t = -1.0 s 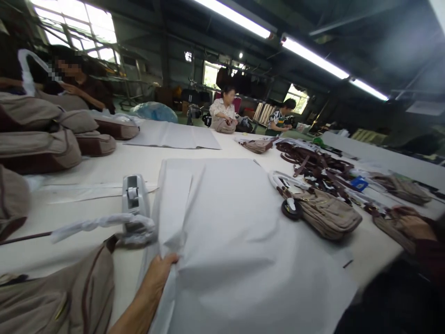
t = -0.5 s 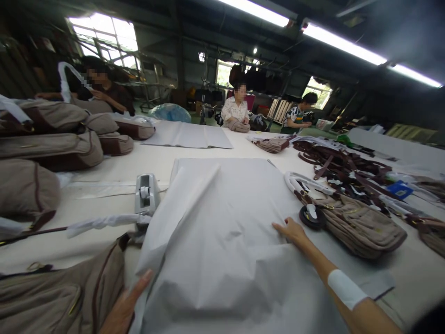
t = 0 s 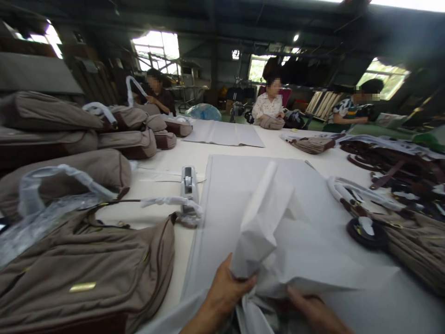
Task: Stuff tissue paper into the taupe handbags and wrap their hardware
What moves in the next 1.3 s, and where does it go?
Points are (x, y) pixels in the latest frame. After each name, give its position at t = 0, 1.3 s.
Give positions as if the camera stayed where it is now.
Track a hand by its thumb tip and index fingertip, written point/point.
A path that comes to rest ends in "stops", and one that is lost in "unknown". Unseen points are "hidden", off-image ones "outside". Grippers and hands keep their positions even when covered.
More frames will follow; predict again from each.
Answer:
white tissue paper sheet: (285, 246) (136, 272)
white tissue paper sheet: (233, 195) (274, 233)
left hand: (267, 282)/(260, 264) (165, 331)/(168, 317)
right hand: (277, 290)/(262, 282) (223, 280)/(217, 282)

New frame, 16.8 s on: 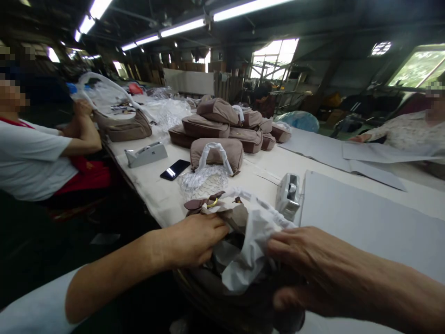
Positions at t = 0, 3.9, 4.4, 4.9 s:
taupe handbag with brown trim: (233, 269) hidden (256, 253) (258, 251)
white tissue paper sheet: (250, 243) hidden (241, 262) (260, 232)

